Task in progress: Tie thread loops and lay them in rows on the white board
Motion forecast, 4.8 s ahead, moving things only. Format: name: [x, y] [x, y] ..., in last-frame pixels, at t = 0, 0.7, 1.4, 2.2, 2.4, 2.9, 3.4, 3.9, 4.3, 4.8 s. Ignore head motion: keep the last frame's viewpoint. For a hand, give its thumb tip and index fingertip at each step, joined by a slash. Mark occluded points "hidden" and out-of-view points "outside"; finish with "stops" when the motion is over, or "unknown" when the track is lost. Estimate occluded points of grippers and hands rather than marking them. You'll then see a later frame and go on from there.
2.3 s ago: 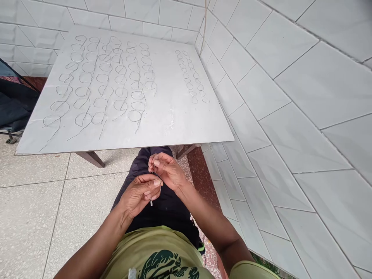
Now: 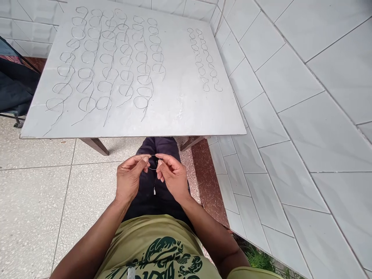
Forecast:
left hand: [148, 159]/[149, 157] [141, 161]/[143, 161] [127, 155]/[131, 161] [126, 148]/[140, 154] [140, 158]/[148, 158] [147, 161]/[150, 164] [150, 165]/[150, 173] [151, 165]/[150, 173] [149, 160]/[148, 169] [149, 159]/[149, 167]
right hand: [160, 162]/[156, 156] [160, 162]/[155, 157] [158, 166]/[150, 163] [160, 164]/[153, 161] [162, 161]/[156, 157] [157, 167]/[153, 166] [158, 156]/[152, 151] [154, 158]/[159, 160] [154, 156]/[156, 162] [155, 157]/[152, 160]

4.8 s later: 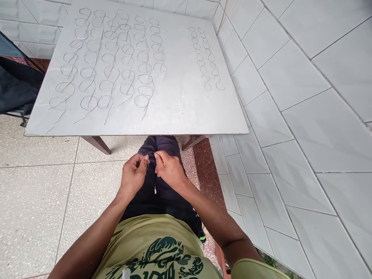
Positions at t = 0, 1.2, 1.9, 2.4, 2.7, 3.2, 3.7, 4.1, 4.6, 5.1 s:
thin gray looped wire thread: [149, 159] [152, 154] [150, 153] [152, 154] [153, 152] [154, 157] stops
right hand: [155, 156]/[152, 158] [160, 153]/[156, 154] [157, 155]/[154, 153] [159, 157]/[157, 157] [158, 156]/[155, 152] [159, 158]/[156, 157] [157, 162]/[152, 162] [163, 162]/[157, 155] [161, 163]/[155, 160] [167, 166]/[156, 161]

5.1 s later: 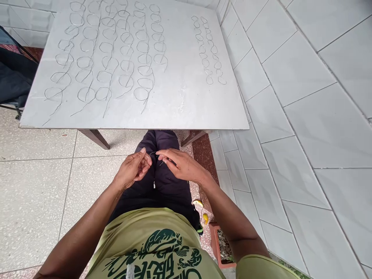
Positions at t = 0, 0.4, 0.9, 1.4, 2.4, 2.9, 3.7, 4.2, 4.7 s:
left hand: [147, 150]/[150, 163] [146, 148]/[150, 161] [146, 149]/[147, 161] [142, 151]/[145, 157] [142, 153]/[141, 158] [143, 154]/[141, 161] [144, 153]/[150, 155] [150, 159]/[152, 161] [153, 164]/[153, 167]
right hand: [167, 161]/[156, 156] [163, 166]/[156, 165] [160, 160]/[159, 163] [158, 161]/[157, 165] [156, 166]/[151, 165] [157, 167]/[149, 167] [157, 165]/[159, 169] [156, 168]/[153, 166] [167, 150]/[157, 151]

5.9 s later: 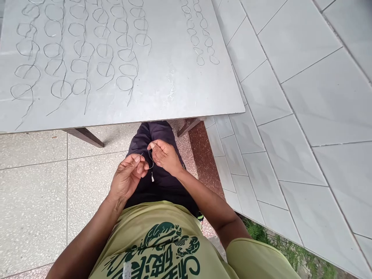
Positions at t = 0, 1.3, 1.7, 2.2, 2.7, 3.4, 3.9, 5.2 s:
thin gray looped wire thread: [148, 159] [154, 166] [155, 164] [154, 161] [153, 158] [152, 157] [154, 163] [153, 160]
left hand: [141, 159]/[143, 161] [153, 168]/[153, 172] [153, 165]/[155, 169] [150, 162]/[152, 166] [151, 164]/[152, 163] [149, 161]/[149, 153] [151, 158]/[152, 156] [154, 161]/[152, 157]
right hand: [152, 143]/[149, 149] [156, 149]/[152, 151] [155, 148]/[151, 150] [160, 144]/[158, 147] [158, 145]/[158, 150] [151, 160]/[153, 167] [151, 167]/[155, 173] [159, 166]/[157, 168]

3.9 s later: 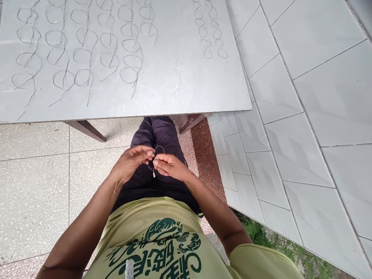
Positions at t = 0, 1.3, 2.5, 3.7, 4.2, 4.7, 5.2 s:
thin gray looped wire thread: [156, 158] [156, 155] [151, 156] [150, 153] stops
right hand: [154, 162]/[157, 169] [161, 161]/[159, 164] [159, 159]/[156, 162] [159, 158]/[152, 155] [160, 156]/[154, 153] [157, 156]/[151, 153] [157, 158]/[151, 156]

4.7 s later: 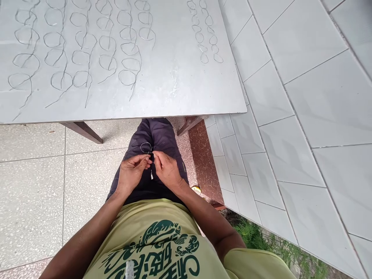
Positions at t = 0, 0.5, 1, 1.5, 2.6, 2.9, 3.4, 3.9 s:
thin gray looped wire thread: [148, 153] [148, 154] [151, 159] [153, 161] [150, 151] [152, 158] [154, 161] [170, 132]
left hand: [150, 158]/[151, 157] [149, 157]/[151, 156] [150, 160]/[153, 159] [154, 165]/[155, 166] [149, 155]/[153, 149] [148, 151]/[153, 146] [147, 158]/[153, 150] [140, 151]/[144, 152]
right hand: [155, 158]/[149, 154] [155, 159]/[149, 157] [159, 156]/[156, 156] [157, 157]/[157, 157] [155, 159]/[157, 165] [156, 161]/[159, 169] [159, 163]/[163, 172] [179, 138]/[181, 149]

